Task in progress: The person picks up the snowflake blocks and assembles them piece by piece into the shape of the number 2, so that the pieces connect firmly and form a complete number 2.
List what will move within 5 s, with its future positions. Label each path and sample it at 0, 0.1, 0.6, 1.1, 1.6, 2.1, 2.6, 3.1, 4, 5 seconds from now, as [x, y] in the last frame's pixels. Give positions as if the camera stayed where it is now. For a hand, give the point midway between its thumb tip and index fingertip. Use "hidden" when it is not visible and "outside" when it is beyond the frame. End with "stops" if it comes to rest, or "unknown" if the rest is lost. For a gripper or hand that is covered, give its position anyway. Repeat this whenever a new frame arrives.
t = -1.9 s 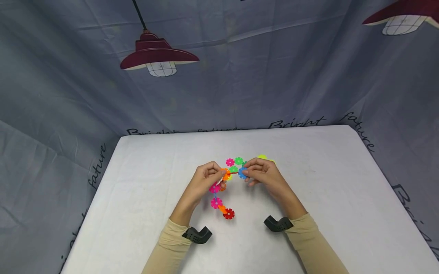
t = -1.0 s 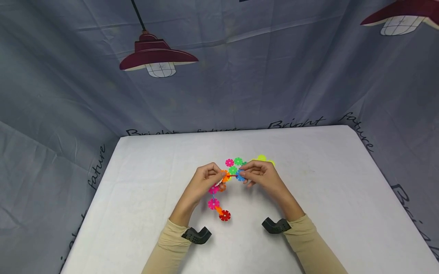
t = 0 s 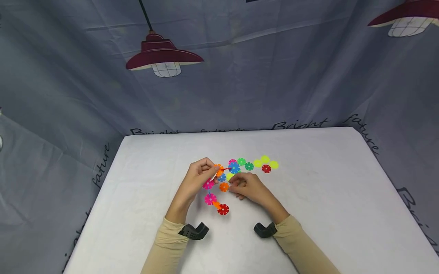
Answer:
orange snowflake block: [224, 186] [224, 187] [230, 187] [246, 167] [247, 169] [248, 169] [247, 169] [247, 170] [241, 169] [236, 165]
right hand: [233, 187] [230, 188] [233, 188] [251, 170] [249, 172] [250, 173] [249, 174] [249, 174] [244, 172] [226, 178]

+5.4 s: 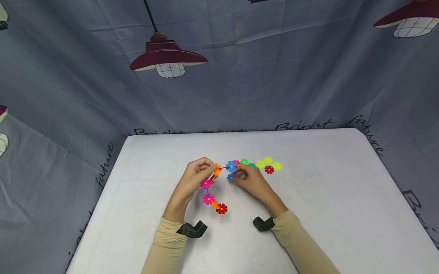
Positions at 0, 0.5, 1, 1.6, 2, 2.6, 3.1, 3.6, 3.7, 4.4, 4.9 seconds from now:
multicolored snowflake block chain: [207, 183] [209, 183] [208, 183] [209, 184] [211, 186] [217, 170] [216, 169] stops
blue snowflake block: [231, 177] [255, 162] [251, 164] [250, 167] [251, 169] [248, 167] [247, 165] stops
yellow snowflake block: [234, 179] [234, 179] [234, 179] [234, 179] [234, 179] [234, 179] [234, 179] [235, 179] [236, 181] [257, 163] [254, 163]
right hand: [236, 178] [262, 162] [258, 165] [255, 168] [256, 168] [252, 170] [242, 183] [237, 182] [239, 184] [262, 166] [258, 167]

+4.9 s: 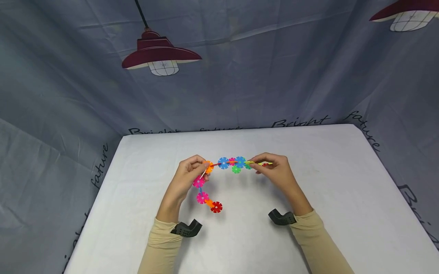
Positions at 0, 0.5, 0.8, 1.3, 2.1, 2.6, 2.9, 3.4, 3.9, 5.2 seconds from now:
multicolored snowflake block chain: [209, 167] [210, 170] [210, 170] [210, 172] [211, 173] [211, 177] [214, 184] [225, 182] [230, 185] [224, 183]
blue snowflake block: [223, 163] [224, 164] [224, 165] [224, 167] [225, 167] [223, 173] [225, 182] [224, 182] hidden [223, 183]
orange snowflake block: [232, 162] [232, 164] [233, 164] [232, 165] [233, 165] [231, 174] [232, 182] [231, 183] [230, 185] [227, 183]
blue snowflake block: [240, 162] [241, 163] [241, 163] [240, 164] [241, 164] [238, 174] [239, 184] [237, 186] [237, 187] [233, 185]
yellow snowflake block: [250, 162] [250, 164] [251, 164] [251, 165] [252, 165] [247, 176] [247, 184] [245, 185] [244, 187] [241, 186]
red snowflake block: [266, 166] [266, 166] [266, 166] [266, 166] [266, 166] [266, 166] [266, 166] [266, 166] [266, 166] [257, 180]
left hand: [213, 167] [214, 169] [214, 170] [215, 171] [216, 173] [216, 175] [222, 179] [236, 186] stops
right hand: [254, 165] [255, 167] [255, 167] [255, 168] [256, 167] [252, 179] [252, 188] [250, 188] [249, 189] [262, 179]

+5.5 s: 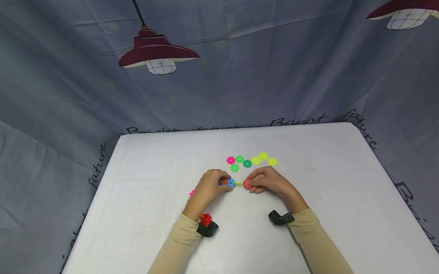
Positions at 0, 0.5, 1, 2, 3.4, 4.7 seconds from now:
multicolored snowflake block chain: [222, 181] [223, 182] [225, 183] [217, 172] [222, 169] [221, 164]
blue snowflake block: [231, 183] [231, 184] [232, 185] [227, 196] [223, 194] [220, 187]
yellow snowflake block: [239, 183] [238, 185] [239, 186] [229, 204] [223, 201] [219, 194]
red snowflake block: [248, 183] [245, 187] [244, 188] [231, 211] [222, 209] [218, 203]
light green snowflake block: [235, 167] [235, 167] [235, 167] [235, 167] [234, 176] [223, 196]
left hand: [236, 184] [236, 186] [237, 186] [216, 170] [224, 210] [221, 201]
right hand: [252, 183] [249, 185] [250, 186] [238, 210] [240, 178] [229, 198]

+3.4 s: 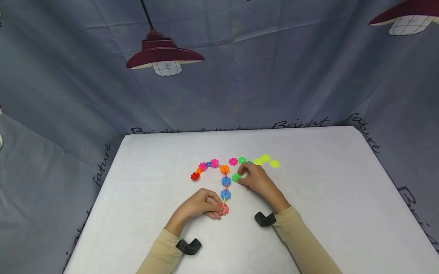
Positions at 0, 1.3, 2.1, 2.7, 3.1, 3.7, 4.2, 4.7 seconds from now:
blue snowflake block: [226, 181] [224, 176] [224, 174] stops
orange snowflake block: [226, 188] [224, 182] [223, 180] [220, 178] stops
blue snowflake block: [226, 195] [222, 188] [221, 186] [218, 183] stops
yellow snowflake block: [225, 202] [222, 195] [219, 193] [215, 190] stops
red snowflake block: [224, 209] [220, 203] [218, 200] [213, 197] stops
light green snowflake block: [236, 177] [225, 197] [224, 195] [220, 193] stops
dark green snowflake block: [250, 163] [250, 163] [250, 163] [248, 167] [232, 185] [226, 191] stops
left hand: [227, 210] [223, 202] [221, 199] [217, 196] stops
right hand: [242, 179] [231, 199] [231, 194] [253, 168] [237, 183] [230, 189] [229, 188] [245, 161]

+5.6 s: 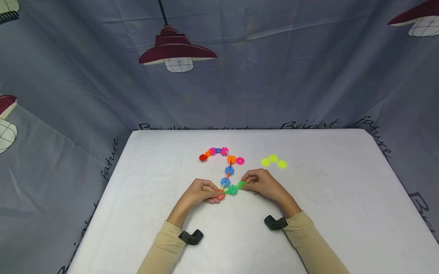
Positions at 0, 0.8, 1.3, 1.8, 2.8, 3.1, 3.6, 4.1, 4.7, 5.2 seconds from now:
pink snowflake block: [240, 161] [240, 161] [240, 161] [240, 161] [247, 175] [247, 183] stops
right hand: [246, 187] [243, 189] [242, 189] [246, 174] [251, 178] [251, 183] [248, 181] [245, 183] [248, 179] [270, 167]

